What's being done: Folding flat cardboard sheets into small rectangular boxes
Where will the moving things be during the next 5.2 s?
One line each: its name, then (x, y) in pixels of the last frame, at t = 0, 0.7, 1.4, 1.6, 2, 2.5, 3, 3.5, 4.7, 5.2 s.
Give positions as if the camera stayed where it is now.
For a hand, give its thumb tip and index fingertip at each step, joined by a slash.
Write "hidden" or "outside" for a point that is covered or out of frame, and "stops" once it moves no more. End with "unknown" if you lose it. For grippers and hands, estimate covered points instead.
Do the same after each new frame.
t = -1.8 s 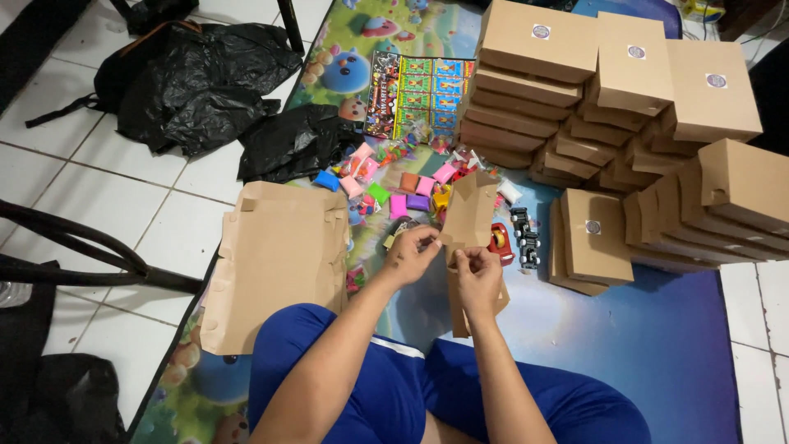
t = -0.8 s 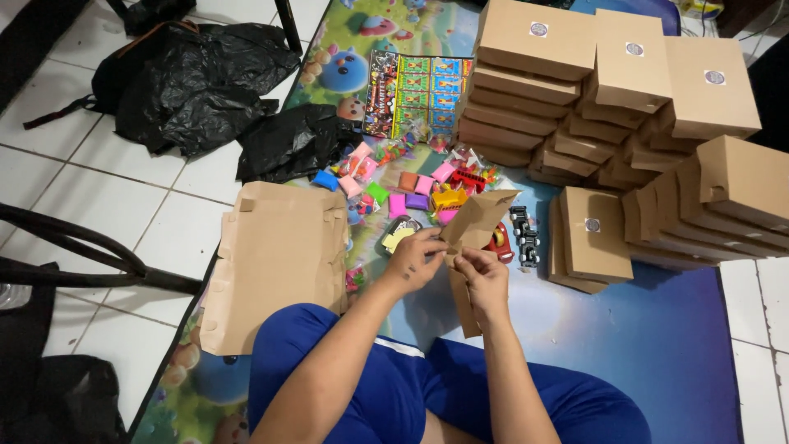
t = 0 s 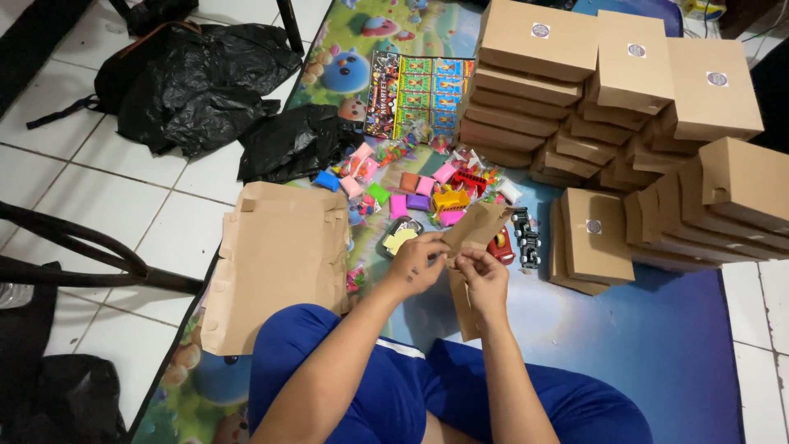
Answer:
brown cardboard box with hinged lid: (473, 254) (473, 255) (472, 255) (471, 255) (473, 254) (472, 254) (472, 254) (474, 256) (486, 256) (478, 270)
left hand: (446, 255)/(451, 251) (444, 257)/(447, 253) (442, 255)/(444, 252) (446, 254)/(447, 253) (444, 251)/(446, 251) (441, 249)/(442, 247) (443, 250)/(444, 246) (444, 254)/(443, 249) (445, 260)/(446, 254) (449, 265)/(452, 230)
right hand: (458, 261)/(462, 250) (457, 262)/(468, 249) (454, 263)/(460, 255) (454, 262)/(460, 254) (451, 260)/(457, 253) (449, 259)/(452, 249) (447, 261)/(449, 251) stops

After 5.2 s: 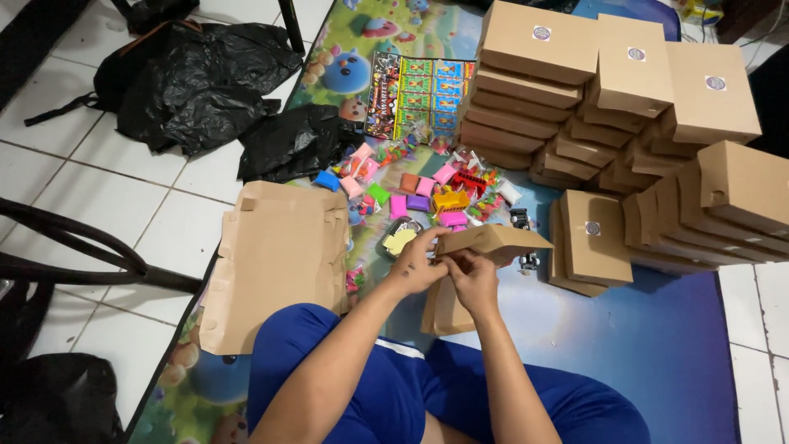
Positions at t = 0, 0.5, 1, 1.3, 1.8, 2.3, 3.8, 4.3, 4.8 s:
brown cardboard box with hinged lid: (476, 270) (482, 281) (462, 263) (462, 261) (460, 256) (437, 263) (429, 264) stops
left hand: (448, 265)/(451, 230) (437, 256)/(452, 233) (406, 227)/(416, 225) (401, 228)/(408, 232) (428, 230)/(421, 221) (472, 302)/(471, 288) (460, 285)/(460, 278) (458, 284)/(460, 280) (460, 283)/(464, 275)
right hand: (446, 262)/(445, 257) (447, 260)/(448, 252) (476, 266)/(480, 241) (532, 276)/(557, 259) (511, 274)/(508, 270) (486, 278)/(475, 286) (471, 287)/(473, 283) stops

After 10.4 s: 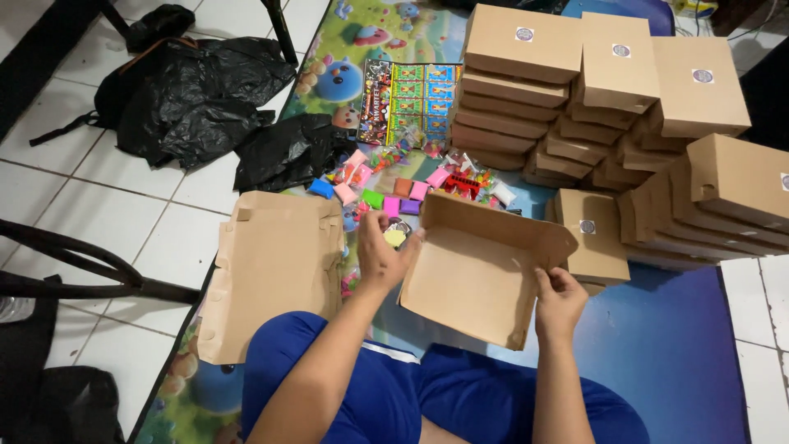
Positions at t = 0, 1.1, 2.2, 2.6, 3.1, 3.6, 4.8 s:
brown cardboard box with hinged lid: (480, 265) (472, 277) (471, 274) (454, 279) (459, 294) stops
left hand: (423, 231)/(390, 221) (423, 249)/(424, 241) (418, 232)/(417, 242) (417, 246)/(416, 234) (436, 262)/(438, 252) (443, 263)/(444, 257) (445, 266)/(449, 264)
right hand: (536, 272)/(542, 272) (513, 281)/(519, 281) (518, 275)/(521, 288) (473, 272)/(481, 263) (458, 254)/(458, 249) (462, 267)/(464, 264) (455, 275)/(459, 273)

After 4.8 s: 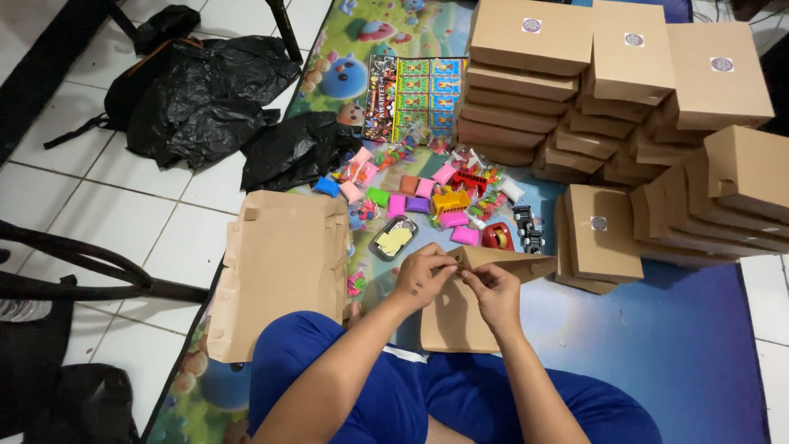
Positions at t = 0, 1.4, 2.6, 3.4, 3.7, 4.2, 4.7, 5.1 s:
brown cardboard box with hinged lid: (470, 294) (498, 301) (492, 311) (490, 308) (477, 302) (457, 294) (463, 290) (442, 281)
left hand: (452, 267)/(456, 265) (457, 286)/(460, 257) (449, 285)/(458, 262) (450, 275)/(454, 244) (434, 258)/(436, 239) (419, 242)/(425, 228) (455, 260)/(444, 260) (497, 285)/(479, 280)
right hand: (462, 276)/(467, 274) (463, 283)/(462, 280) (454, 281)/(452, 279) (456, 272)/(452, 269) (460, 283)/(464, 258) (521, 283)/(528, 257) (518, 268)/(521, 264) (493, 277)/(492, 264)

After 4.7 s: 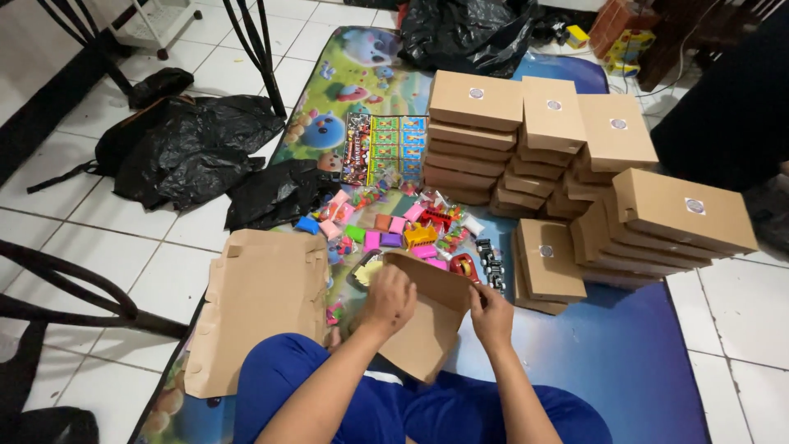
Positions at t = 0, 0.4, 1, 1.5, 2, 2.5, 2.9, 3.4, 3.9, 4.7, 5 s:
brown cardboard box with hinged lid: (424, 313) (404, 303) (394, 308) (395, 309) (399, 319) stops
left hand: (415, 285)/(406, 286) (451, 303)/(437, 301) (422, 291)/(418, 303) (420, 289)/(419, 300) (423, 296)/(420, 302) (423, 296)/(419, 293) (426, 299)/(422, 299) (430, 303)/(423, 302) (426, 303)/(424, 296) (428, 307)/(427, 304) (429, 308)/(431, 306)
right hand: (471, 290)/(473, 286) (449, 298)/(447, 286) (437, 301)/(436, 283) (439, 297)/(435, 289) (443, 297)/(439, 294) (442, 297)/(441, 295) (439, 297)/(439, 296) (440, 299)/(437, 299) (439, 300)/(436, 299) (435, 302)/(432, 299) (434, 305)/(434, 305)

